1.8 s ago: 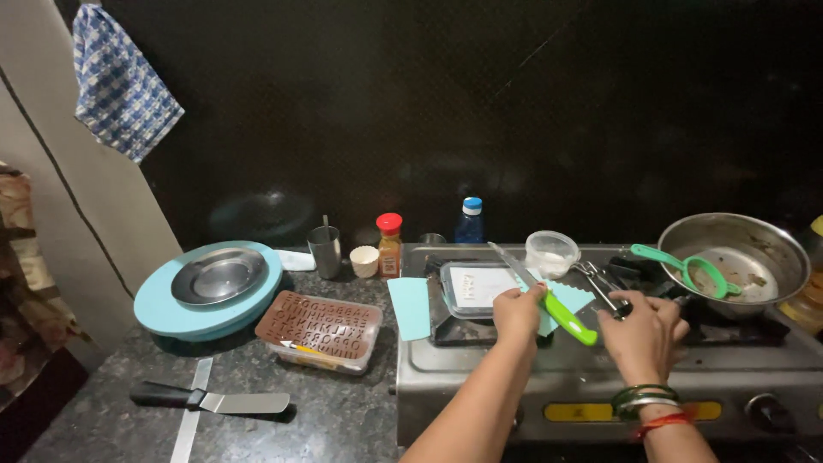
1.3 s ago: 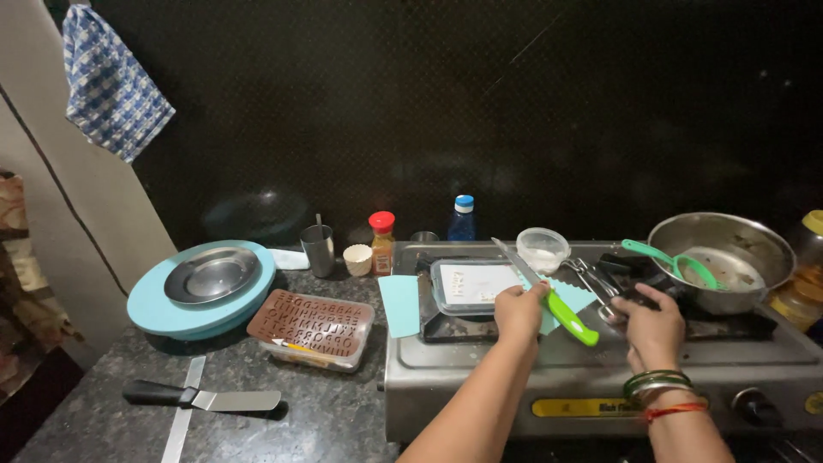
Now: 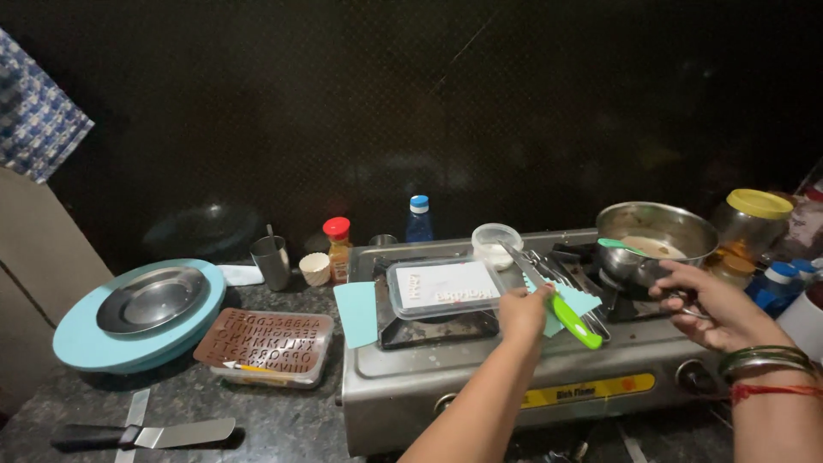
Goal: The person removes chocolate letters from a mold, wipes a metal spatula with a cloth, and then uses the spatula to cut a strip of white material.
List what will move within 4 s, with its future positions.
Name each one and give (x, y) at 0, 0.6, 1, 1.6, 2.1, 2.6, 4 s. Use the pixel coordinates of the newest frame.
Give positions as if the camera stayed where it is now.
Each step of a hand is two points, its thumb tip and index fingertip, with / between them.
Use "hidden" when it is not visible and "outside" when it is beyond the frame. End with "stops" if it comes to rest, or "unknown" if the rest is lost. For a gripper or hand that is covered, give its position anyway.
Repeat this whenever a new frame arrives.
green-handled knife with teal serrated scraper: (558, 304) (557, 302) (563, 306) (557, 305) (554, 318) (560, 327) hidden
steel saucepan with green strainer: (655, 243) (657, 247) (636, 243) (638, 243) (636, 242) (644, 243) (644, 243)
left hand: (550, 287)/(546, 295) (549, 285)/(546, 294) (554, 287)/(550, 297) (551, 291)/(544, 300) (547, 302)/(540, 307) (547, 306)/(538, 310) (565, 307)/(556, 309)
right hand: (665, 281)/(663, 266) (666, 289)/(678, 272) (683, 283)/(687, 263) (667, 290)/(709, 267) (644, 268)/(681, 244) (565, 292)/(564, 266) (562, 325)/(559, 313)

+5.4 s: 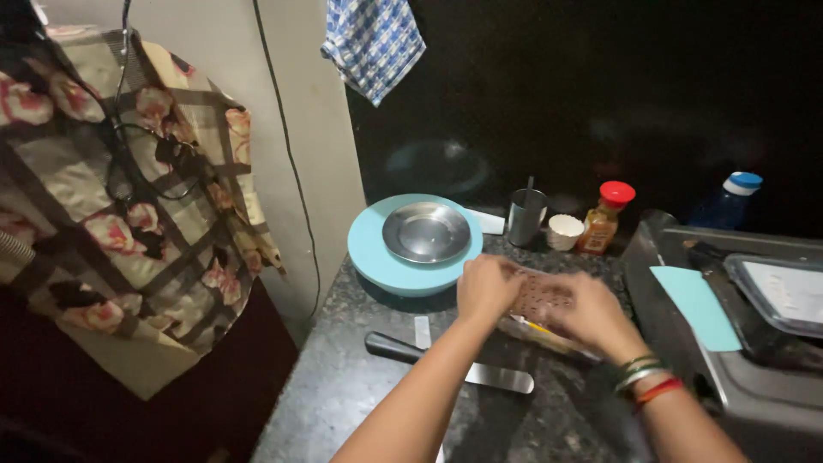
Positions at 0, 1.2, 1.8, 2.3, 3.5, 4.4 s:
clear plastic box topped with brown alphabet mold: (547, 309) (547, 291) (551, 269) (545, 261) stops
left hand: (523, 271)/(512, 262) (465, 208)/(445, 175) (444, 239)/(418, 210) (452, 238)/(429, 206) (447, 368)/(435, 334) (446, 363)/(433, 341)
right hand: (548, 311)/(551, 282) (536, 317)/(530, 275) (546, 297)/(532, 275) (525, 283)/(527, 276) (513, 384)/(523, 344) (519, 372)/(526, 335)

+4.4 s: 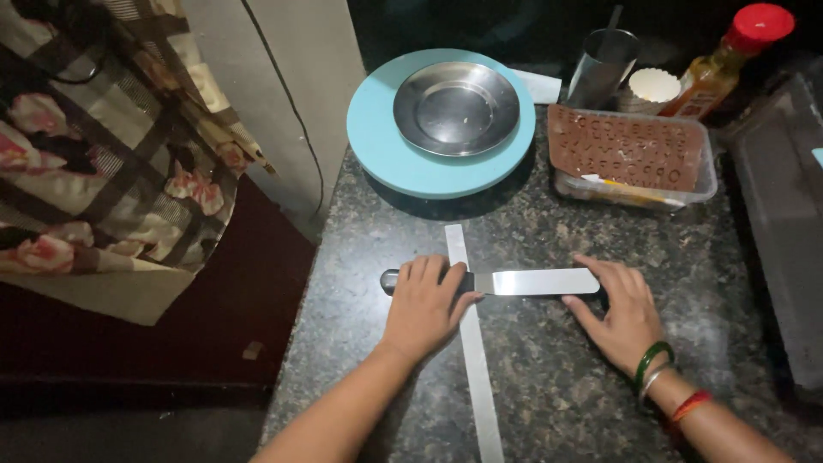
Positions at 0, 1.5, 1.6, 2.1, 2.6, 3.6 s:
left hand: (477, 296)/(461, 269) (483, 298)/(461, 247) (483, 297)/(461, 248) (456, 285)/(462, 261) (505, 262)/(520, 253) (487, 209)/(474, 228)
right hand: (567, 300)/(579, 256) (568, 296)/(590, 247) (568, 296)/(587, 252) (593, 295)/(615, 265) (565, 269)/(558, 240) (563, 244)/(555, 231)

